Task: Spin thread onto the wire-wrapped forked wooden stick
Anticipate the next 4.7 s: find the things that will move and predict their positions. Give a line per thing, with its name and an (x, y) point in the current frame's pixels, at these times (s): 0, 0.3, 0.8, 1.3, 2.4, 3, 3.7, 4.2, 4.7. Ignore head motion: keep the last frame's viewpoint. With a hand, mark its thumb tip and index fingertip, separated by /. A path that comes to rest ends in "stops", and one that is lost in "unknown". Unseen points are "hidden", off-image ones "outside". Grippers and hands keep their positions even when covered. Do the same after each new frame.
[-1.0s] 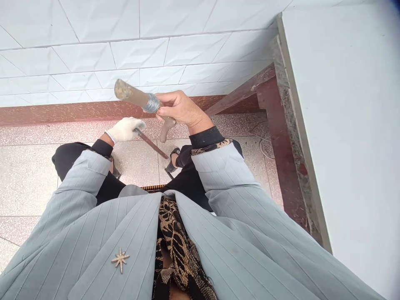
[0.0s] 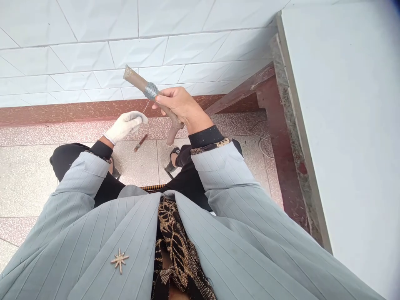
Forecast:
wire-wrapped forked wooden stick: (157, 98) (158, 125) (154, 106) (158, 139) (161, 109) (159, 130) (162, 105) (163, 94) (161, 135)
thin reddish-brown stick: (141, 142) (131, 152) (130, 151) (139, 144) (130, 154) (137, 146) (140, 141) (135, 151) (136, 141)
small coil of silver wire: (139, 121) (142, 128) (143, 127) (137, 122) (137, 122) (140, 130) (142, 132) (141, 128) (138, 126)
left hand: (147, 118)/(146, 123) (146, 133)/(145, 134) (151, 127)/(148, 132) (141, 124)/(140, 127) (142, 118)/(140, 124) (148, 132)/(143, 136) (150, 132)/(145, 137) (146, 128)/(145, 133) (143, 127)/(141, 131)
right hand: (150, 95)/(154, 103) (160, 129)/(163, 130) (150, 111)/(151, 115) (161, 144)/(163, 144) (157, 120)/(157, 119) (163, 132)/(166, 133) (159, 112)/(163, 113) (156, 96)/(163, 101) (164, 139)/(167, 137)

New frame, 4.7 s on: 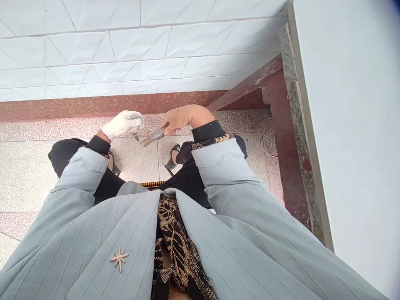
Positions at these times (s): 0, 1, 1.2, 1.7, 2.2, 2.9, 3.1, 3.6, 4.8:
wire-wrapped forked wooden stick: (162, 132) (161, 111) (159, 110) (159, 98) (156, 98) (195, 57) (210, 45) (224, 38) (180, 69)
thin reddish-brown stick: (136, 137) (137, 133) (137, 132) (162, 135) (156, 135) (148, 136) (145, 131) (128, 120) (123, 137)
small coil of silver wire: (138, 122) (140, 122) (140, 122) (142, 130) (133, 107) (149, 131) (148, 124) (127, 103) (122, 119)
right hand: (164, 135)/(167, 133) (161, 123)/(154, 122) (157, 117)/(150, 115) (162, 103)/(150, 104) (157, 104)/(149, 104) (197, 61)/(185, 59) (216, 45)/(204, 41) (226, 36)/(223, 32) (184, 66)/(174, 68)

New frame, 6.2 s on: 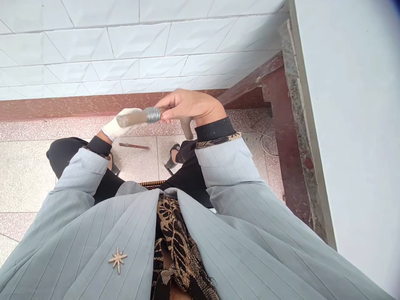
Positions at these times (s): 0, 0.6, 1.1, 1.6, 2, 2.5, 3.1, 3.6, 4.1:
wire-wrapped forked wooden stick: (159, 112) (158, 134) (171, 80) (166, 101) (188, 53) (197, 51) (159, 87) (168, 84) (150, 102)
thin reddish-brown stick: (134, 146) (135, 138) (143, 145) (130, 146) (135, 131) (133, 147) (137, 146) stops
small coil of silver wire: (141, 120) (140, 122) (144, 126) (135, 116) (141, 117) (139, 120) (139, 113) (137, 115) (131, 108)
left hand: (145, 118)/(144, 123) (144, 123)/(142, 126) (154, 126)/(148, 133) (143, 113)/(138, 120) (144, 109)/(147, 115) (146, 114)/(144, 120) (143, 113)/(146, 113) (140, 112)/(144, 114) (139, 110)/(138, 101)
right hand: (155, 122)/(156, 121) (163, 139)/(164, 140) (162, 77)/(162, 85) (161, 112)/(155, 108) (180, 56)/(171, 52) (190, 47)/(189, 53) (141, 93)/(146, 85) (153, 91)/(161, 83) (139, 113)/(142, 103)

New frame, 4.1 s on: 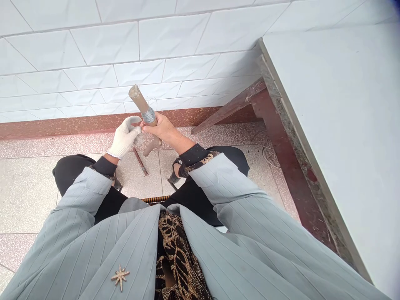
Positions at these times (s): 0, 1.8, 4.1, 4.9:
wire-wrapped forked wooden stick: (151, 121) (156, 118) (187, 94) (176, 109)
small coil of silver wire: (134, 126) (132, 127) (143, 159) (127, 148)
left hand: (141, 128)/(140, 120) (141, 118)/(139, 123) (152, 165)/(142, 167) (128, 152)/(130, 148)
right hand: (141, 131)/(143, 122) (143, 123)/(151, 120) (171, 105)/(178, 95) (164, 120)/(169, 113)

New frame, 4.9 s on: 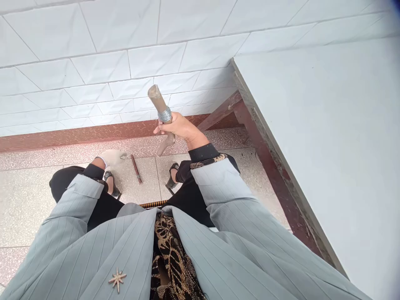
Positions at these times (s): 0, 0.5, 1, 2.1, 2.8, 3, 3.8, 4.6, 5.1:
wire-wrapped forked wooden stick: (166, 120) (155, 127) (150, 143) (155, 160) (156, 121) (156, 119) (154, 156) (153, 148) (151, 129)
small coil of silver wire: (123, 157) (130, 140) (136, 153) (134, 147) (139, 143) (138, 145) (141, 150) (143, 140) (142, 148)
left hand: (125, 160)/(127, 156) (136, 140)/(137, 143) (139, 158)/(140, 161) (138, 150)/(138, 153) (137, 136)/(145, 139) (138, 137)/(143, 143) (146, 153)/(149, 154) (142, 143)/(148, 138) (145, 150)/(147, 154)
right hand: (155, 130)/(159, 124) (147, 138)/(151, 132) (154, 149)/(155, 148) (160, 164)/(153, 162) (156, 127)/(155, 128) (154, 123)/(157, 125) (157, 161)/(151, 159) (155, 154)/(149, 152) (151, 135)/(149, 135)

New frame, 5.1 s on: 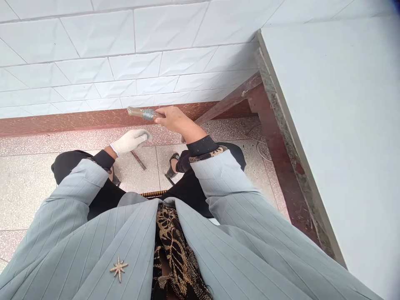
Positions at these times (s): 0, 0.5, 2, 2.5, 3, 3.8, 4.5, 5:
wire-wrapped forked wooden stick: (154, 115) (158, 139) (157, 145) (168, 97) (163, 118) (156, 148) (157, 124) (158, 107)
thin reddish-brown stick: (138, 159) (141, 161) (129, 153) (135, 153) (127, 155) (130, 155) (132, 153) (129, 151)
small coil of silver wire: (144, 136) (140, 131) (134, 129) (143, 139) (132, 129) (136, 134) (142, 139) (137, 133)
left hand: (148, 139)/(150, 142) (146, 133)/(145, 137) (137, 131)/(138, 134) (149, 141)/(146, 146) (135, 130)/(137, 134) (140, 136)/(139, 139) (145, 143)/(144, 146) (141, 132)/(142, 137)
right hand: (154, 122)/(152, 122) (162, 147)/(151, 143) (162, 150)/(152, 149) (161, 99)/(164, 102) unknown

